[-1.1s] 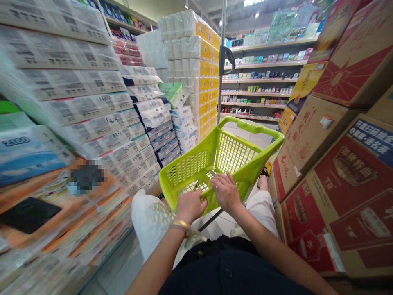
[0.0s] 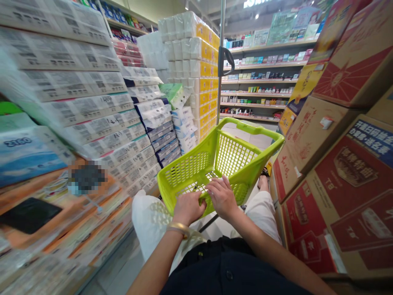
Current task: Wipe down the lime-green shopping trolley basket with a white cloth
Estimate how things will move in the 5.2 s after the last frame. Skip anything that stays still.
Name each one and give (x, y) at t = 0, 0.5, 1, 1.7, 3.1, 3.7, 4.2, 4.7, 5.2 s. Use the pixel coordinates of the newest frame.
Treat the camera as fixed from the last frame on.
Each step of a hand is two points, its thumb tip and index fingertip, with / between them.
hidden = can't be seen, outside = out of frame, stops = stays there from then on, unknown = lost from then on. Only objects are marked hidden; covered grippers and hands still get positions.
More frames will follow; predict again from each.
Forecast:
left hand: (203, 201)/(201, 200) (202, 201)/(200, 200) (202, 201)/(200, 201) (202, 201)/(200, 201) (202, 202)/(200, 201) (202, 202)/(200, 201) (201, 201)/(199, 200) (192, 197)/(191, 196) (199, 197)/(204, 182)
right hand: (211, 186)/(206, 187) (212, 185)/(208, 185) (220, 178)/(216, 179) (216, 182)/(212, 184) (222, 177)/(218, 178) (220, 179)/(218, 181) (221, 178)/(221, 181) stops

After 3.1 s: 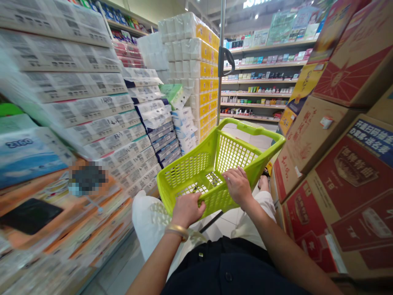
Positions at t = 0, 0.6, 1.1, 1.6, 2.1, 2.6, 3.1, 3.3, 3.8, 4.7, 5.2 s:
left hand: (202, 202)/(200, 201) (202, 202)/(200, 201) (201, 201)/(199, 200) (192, 198)/(191, 197) (199, 197)/(204, 182) (216, 200)/(218, 183) (215, 203)/(217, 187) stops
right hand: (223, 177)/(218, 178) (220, 179)/(218, 181) (221, 178)/(221, 181) (220, 175)/(220, 179) (220, 176)/(220, 180) (233, 169)/(232, 172) (242, 170)/(239, 170) (234, 176)/(231, 178) (235, 176)/(232, 179) (244, 171)/(241, 173) (254, 164)/(251, 165)

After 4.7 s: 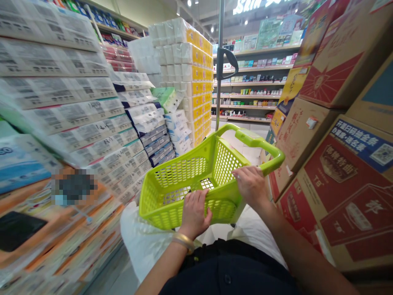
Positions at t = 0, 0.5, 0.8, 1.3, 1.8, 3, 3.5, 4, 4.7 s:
lime-green shopping trolley: (206, 175) (206, 175) (207, 175) (207, 176) (207, 175) (206, 175) (205, 171) (209, 169) (214, 162)
left hand: (207, 208)/(209, 191) (207, 208)/(209, 191) (207, 208)/(209, 191) (207, 209)/(209, 191) (207, 209)/(209, 191) (206, 209)/(209, 191) (200, 199)/(202, 186) (200, 192)/(201, 183) (226, 182)/(228, 163)
right hand: (236, 172)/(233, 175) (245, 165)/(243, 167) (241, 169)/(238, 170) (242, 169)/(239, 170) (249, 165)/(245, 166) (241, 171)/(236, 170) (250, 159)/(246, 162) (257, 157)/(255, 160) (240, 166)/(236, 167)

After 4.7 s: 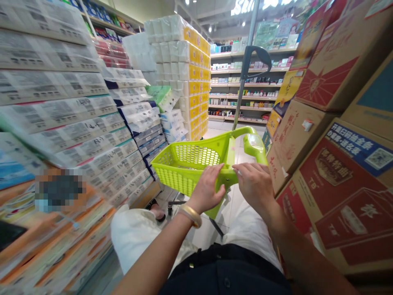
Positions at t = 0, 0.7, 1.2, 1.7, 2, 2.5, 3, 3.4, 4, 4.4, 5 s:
lime-green shopping trolley: (210, 164) (210, 162) (209, 161) (208, 162) (208, 163) (206, 163) (201, 164) stops
left hand: (222, 185)/(225, 165) (218, 192)/(220, 172) (218, 193)/(216, 189) (210, 194)/(210, 192) (204, 194)/(206, 193) (190, 191)/(195, 194) stops
right hand: (236, 169)/(233, 169) (240, 171)/(231, 169) (228, 182)/(218, 178) (227, 177)/(217, 175) (236, 165)/(228, 163) (218, 164)/(213, 166) (206, 161)/(208, 168) (213, 155)/(215, 163) (205, 169)/(203, 173) (208, 173)/(202, 174) (207, 182)/(199, 180)

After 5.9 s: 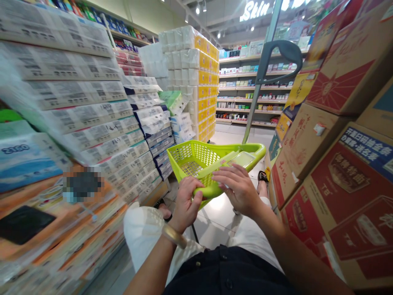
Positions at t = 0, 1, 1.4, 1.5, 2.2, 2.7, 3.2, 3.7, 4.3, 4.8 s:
lime-green shopping trolley: (210, 166) (209, 165) (210, 166) (210, 165) (210, 165) (210, 165) (210, 165) (209, 165) (209, 165) (203, 169)
white cloth: hidden hidden hidden hidden (241, 163) (240, 155) (223, 161) hidden hidden (217, 164)
left hand: (201, 189)/(204, 192) (202, 190)/(204, 193) (202, 191)/(204, 193) (201, 191)/(204, 193) (202, 190)/(204, 193) (203, 190)/(204, 193) (203, 190)/(205, 193) (203, 191)/(205, 193) (197, 191)/(200, 192) (175, 175)/(180, 176)
right hand: (220, 183)/(210, 180) (224, 189)/(215, 179) (232, 185)/(225, 176) (236, 183)/(230, 173) (244, 175)/(236, 165) (240, 159)/(232, 156) (224, 157)/(222, 163) (215, 163)/(221, 169) (219, 157)/(229, 165) (216, 165)/(209, 161)

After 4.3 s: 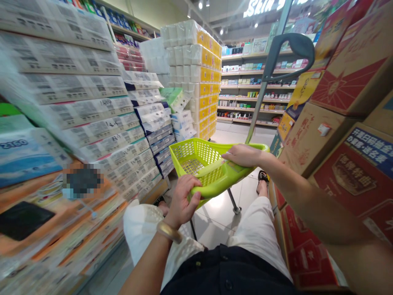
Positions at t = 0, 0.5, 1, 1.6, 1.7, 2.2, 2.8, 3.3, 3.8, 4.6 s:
lime-green shopping trolley: (212, 164) (205, 167) (199, 164) (197, 167) (196, 167) (193, 168) (193, 170) (195, 171) (196, 171) (199, 171)
white cloth: hidden (219, 163) (235, 158) (226, 164) (229, 163) (241, 161) hidden hidden hidden (228, 186)
left hand: (200, 191)/(202, 192) (177, 173)/(182, 175) (211, 163)/(205, 160) (209, 170)/(202, 164) (206, 171)/(200, 165) (199, 172)/(195, 165) (195, 176)/(192, 168) (190, 178)/(189, 170) (191, 180)/(191, 171) (199, 178)/(196, 170)
right hand: (221, 156)/(231, 164) (219, 164)/(211, 160) (233, 160)/(228, 156) (233, 169)/(225, 163) (234, 169)/(226, 163) (242, 165)/(235, 160) (243, 170)/(234, 167) (251, 174)/(240, 173) (245, 181)/(235, 181) (230, 182)/(223, 176)

